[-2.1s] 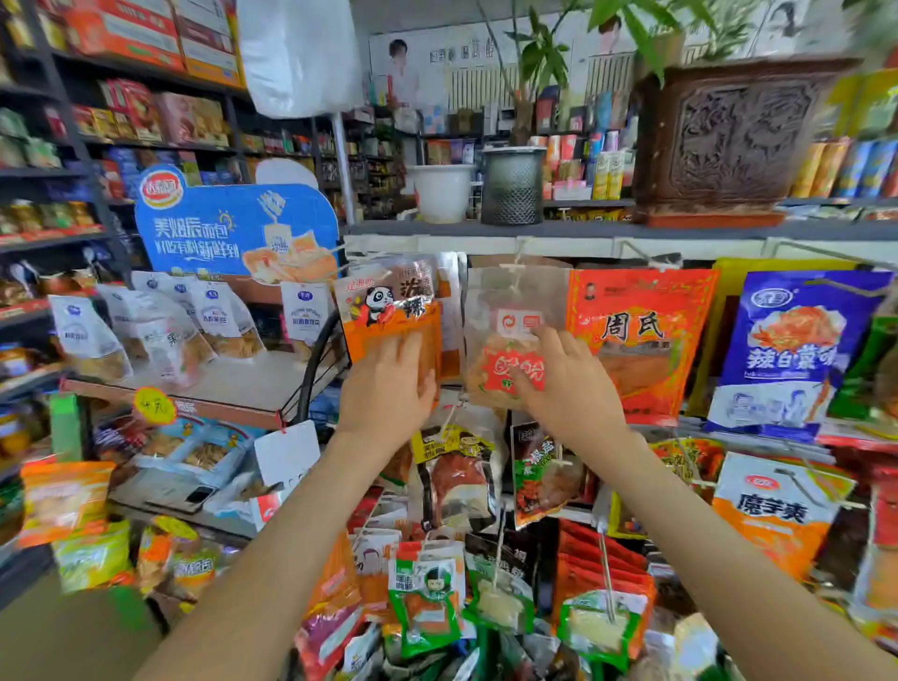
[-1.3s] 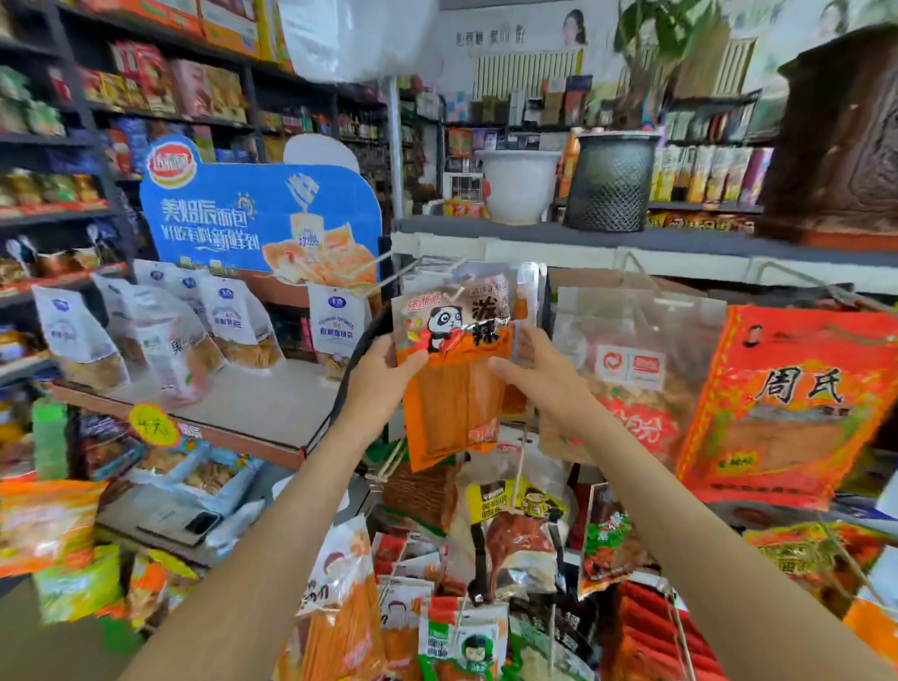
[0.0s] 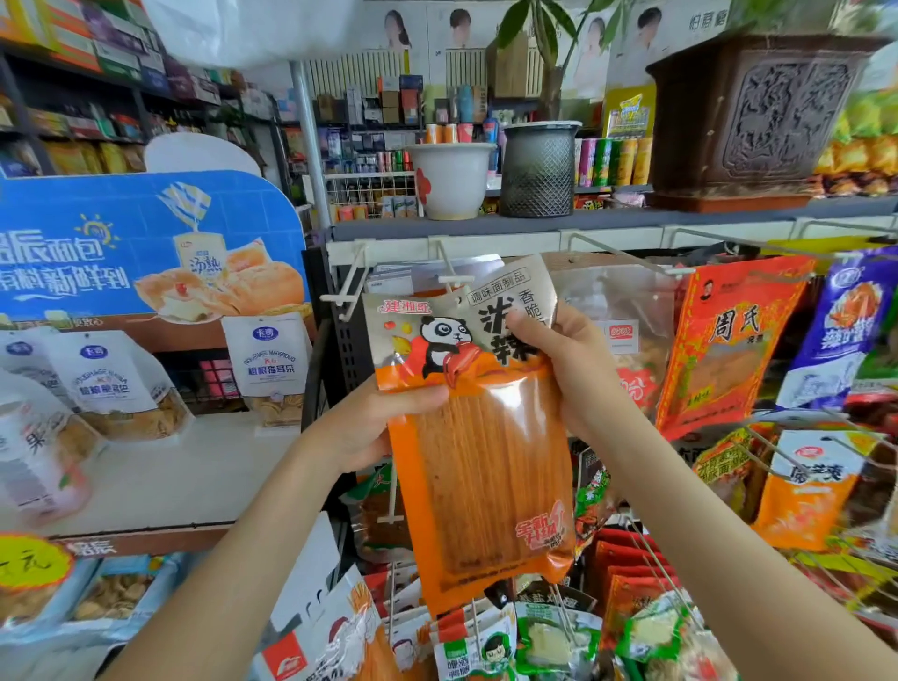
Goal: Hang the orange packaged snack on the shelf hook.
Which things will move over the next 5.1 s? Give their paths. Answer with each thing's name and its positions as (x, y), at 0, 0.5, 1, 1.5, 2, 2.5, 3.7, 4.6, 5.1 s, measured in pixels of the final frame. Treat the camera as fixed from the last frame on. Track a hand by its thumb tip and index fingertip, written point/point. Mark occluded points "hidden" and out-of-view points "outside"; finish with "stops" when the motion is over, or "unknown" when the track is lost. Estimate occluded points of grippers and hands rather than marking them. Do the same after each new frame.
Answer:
orange snack packet with panda picture: (477, 428) (540, 465) (876, 587) outside outside outside outside outside outside
left hand: (454, 398)/(464, 369) (507, 396)/(518, 402) (838, 476)/(817, 488) outside outside outside outside outside outside
right hand: (506, 323)/(498, 312) (581, 405)/(572, 376) outside outside outside outside outside outside outside

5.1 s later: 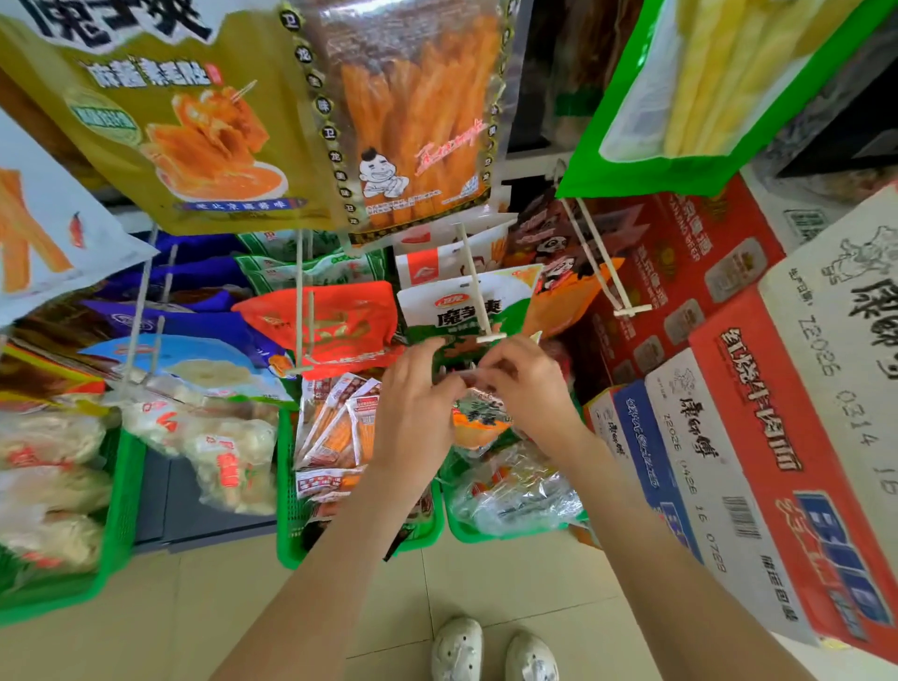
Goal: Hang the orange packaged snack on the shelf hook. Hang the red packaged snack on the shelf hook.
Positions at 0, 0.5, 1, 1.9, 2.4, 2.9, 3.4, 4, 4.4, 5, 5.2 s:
orange snack packet with panda picture: (477, 421) (520, 430) (599, 374) (581, 346) (567, 326) (567, 326) (567, 326) hidden hidden hidden hidden
red and white konjac snack packet: (470, 375) (496, 373) (522, 371) (508, 383) (522, 382) (483, 472) outside hidden hidden hidden hidden
left hand: (439, 397)/(450, 396) (499, 402)/(502, 403) (518, 372)/(507, 385) (469, 409)/(501, 393) (474, 415)/(518, 387) (462, 475)/(462, 482) unknown
right hand: (484, 371)/(485, 373) (524, 399)/(533, 375) (633, 338)/(628, 339) (620, 291)/(607, 289) (623, 291)/(631, 258) (500, 484)/(507, 471) unknown

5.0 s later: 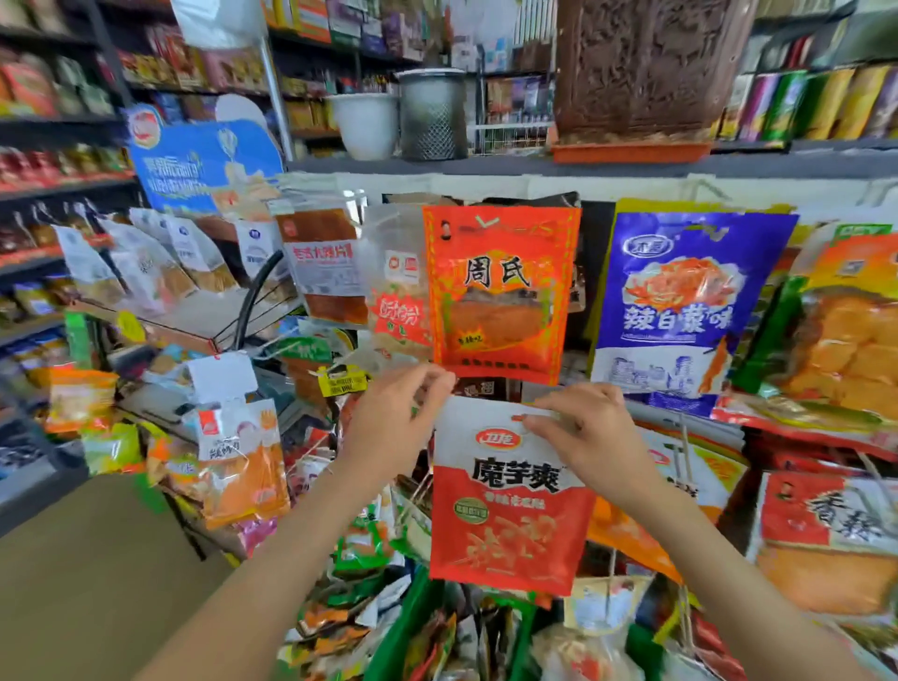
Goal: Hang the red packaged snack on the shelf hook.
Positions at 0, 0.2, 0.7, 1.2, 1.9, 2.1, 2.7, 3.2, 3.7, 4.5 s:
red and white konjac snack packet: (511, 494) (442, 459) (398, 435) (330, 446) (351, 448) (347, 434) (349, 434) (385, 462) (433, 472) (416, 496)
dark brown chicken wing packet: (480, 389) (480, 389) (480, 389) (480, 389) (480, 389) (480, 389) (480, 389) (480, 389) (480, 389) (441, 446)
left hand: (453, 373)/(451, 378) (374, 357)/(383, 351) (350, 338)/(362, 335) (314, 352)/(331, 352) (347, 362)/(356, 334) (356, 365)/(367, 334) (353, 362)/(361, 347) (345, 396)/(358, 387) (436, 379)/(426, 357) (402, 411)/(423, 405)
right hand: (523, 417)/(524, 417) (455, 399)/(462, 405) (421, 392)/(424, 399) (355, 415)/(361, 403) (361, 394)/(379, 366) (365, 388)/(383, 360) (365, 385)/(380, 364) (407, 424)/(411, 426) (457, 432)/(456, 440) (459, 453)/(457, 463)

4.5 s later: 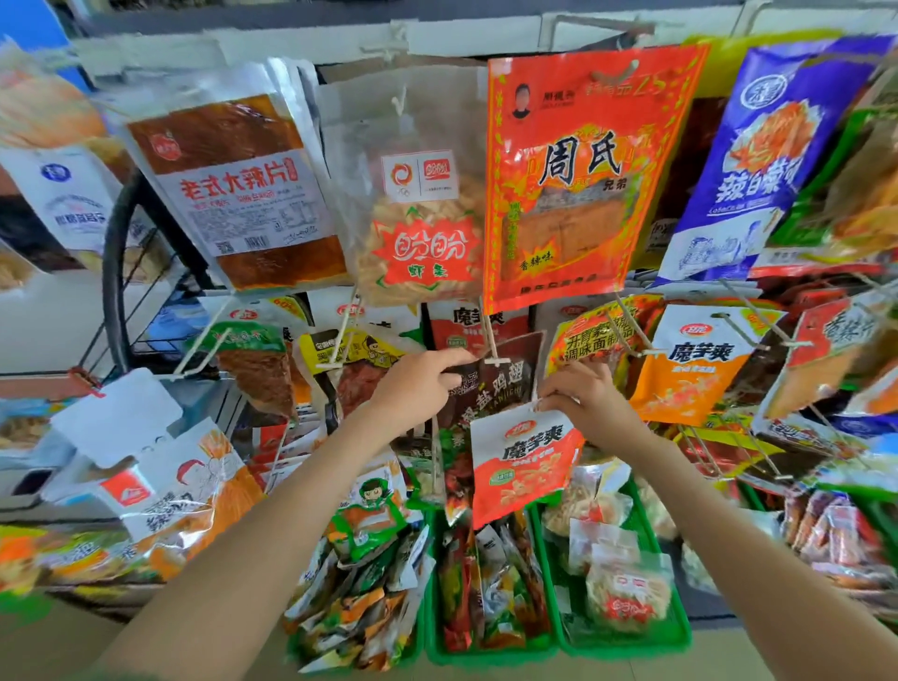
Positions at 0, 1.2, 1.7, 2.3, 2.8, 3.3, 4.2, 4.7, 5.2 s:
red and white konjac snack packet: (522, 461) (471, 420) (490, 421) (472, 361) (480, 369) stops
dark brown chicken wing packet: (484, 393) (374, 495) (395, 510) (403, 496) (457, 459) (512, 555) (422, 558) (439, 566) (452, 547)
small green and white snack packet: (424, 480) hidden hidden hidden hidden hidden (428, 484) (430, 525) (496, 551)
left hand: (456, 373)/(474, 356) (372, 448)/(390, 442) (387, 456)/(401, 447) (373, 447)/(391, 434) (449, 426)/(465, 421) (483, 499)/(487, 499) (393, 531)/(407, 529) (404, 537)/(404, 549) (423, 510)/(422, 520)
right hand: (546, 395)/(548, 406) (512, 354)/(498, 357) (499, 336)/(489, 344) (502, 325)/(500, 326) (471, 415)/(493, 374) (520, 500)/(512, 502) (445, 476)/(436, 451) (439, 507)/(447, 511) (487, 507)/(500, 523)

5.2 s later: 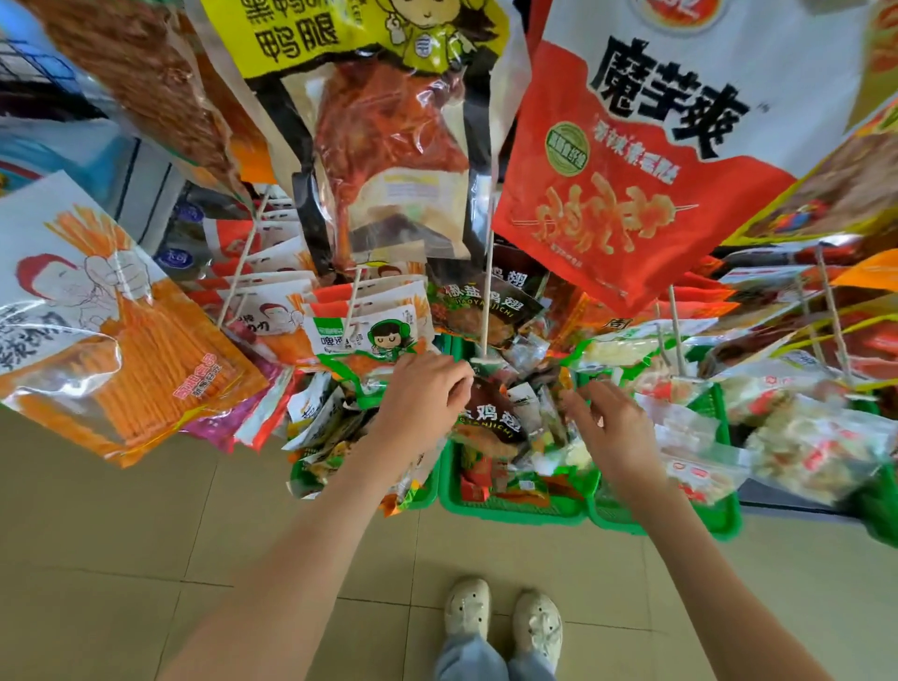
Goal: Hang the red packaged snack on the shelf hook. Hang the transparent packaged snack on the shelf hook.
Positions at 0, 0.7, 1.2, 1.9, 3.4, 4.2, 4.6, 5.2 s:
dark brown chicken wing packet: (491, 418) (473, 372) (474, 371) (477, 364) (453, 325) stops
small green and white snack packet: (568, 452) (526, 429) (515, 429) (511, 420) (594, 568) (633, 560) stops
small green and white snack packet: (624, 350) (624, 350) (624, 350) (624, 350) (624, 350) (624, 350) (614, 355) (600, 545)
left hand: (464, 379)/(460, 393) (465, 350)/(463, 356) (465, 348)/(458, 356) (465, 330)/(460, 340) (581, 567)/(582, 563) (634, 415)/(619, 393) (630, 336)/(630, 335) (607, 523)/(616, 532)
right hand: (566, 390)/(581, 415) (497, 352)/(488, 328) (496, 350)/(494, 350) (495, 333)/(495, 333) (621, 564)/(610, 561) (685, 421)/(719, 398) (664, 337)/(673, 315) (637, 534)/(630, 531)

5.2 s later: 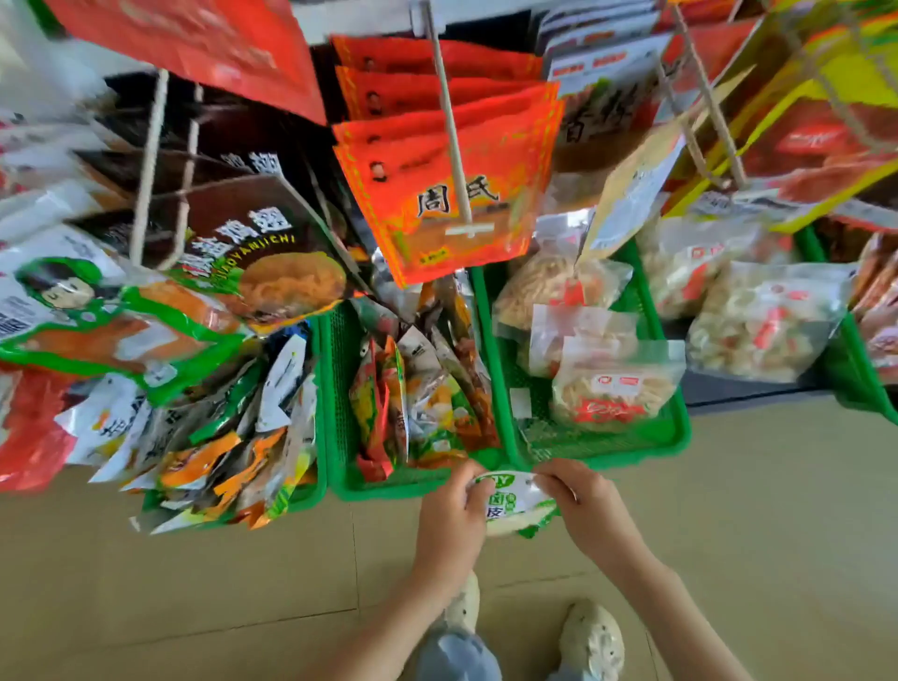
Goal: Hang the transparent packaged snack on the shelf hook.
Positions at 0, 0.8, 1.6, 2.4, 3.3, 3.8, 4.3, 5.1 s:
small green and white snack packet: (511, 503) (531, 516) hidden hidden hidden hidden (556, 517) (556, 517)
left hand: (492, 478)/(498, 487) (526, 510)/(525, 510) unknown
right hand: (536, 481)/(529, 479) (558, 491)/(550, 485) unknown

